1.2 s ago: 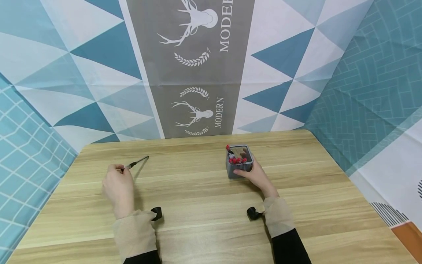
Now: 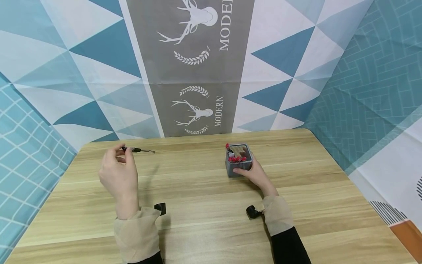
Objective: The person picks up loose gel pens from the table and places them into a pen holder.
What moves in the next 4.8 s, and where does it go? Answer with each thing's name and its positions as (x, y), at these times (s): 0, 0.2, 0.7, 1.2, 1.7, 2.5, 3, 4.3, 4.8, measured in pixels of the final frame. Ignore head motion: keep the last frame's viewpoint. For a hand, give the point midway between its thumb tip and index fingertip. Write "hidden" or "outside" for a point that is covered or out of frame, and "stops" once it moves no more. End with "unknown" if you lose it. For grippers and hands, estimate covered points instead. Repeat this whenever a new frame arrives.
black gel pen: (138, 150) (140, 149) (153, 142) (183, 138) (205, 142) (225, 151) (231, 153) (235, 157) (237, 155)
left hand: (119, 146) (120, 145) (132, 141) (160, 139) (186, 141) (212, 148) (219, 149) (229, 156) (231, 155)

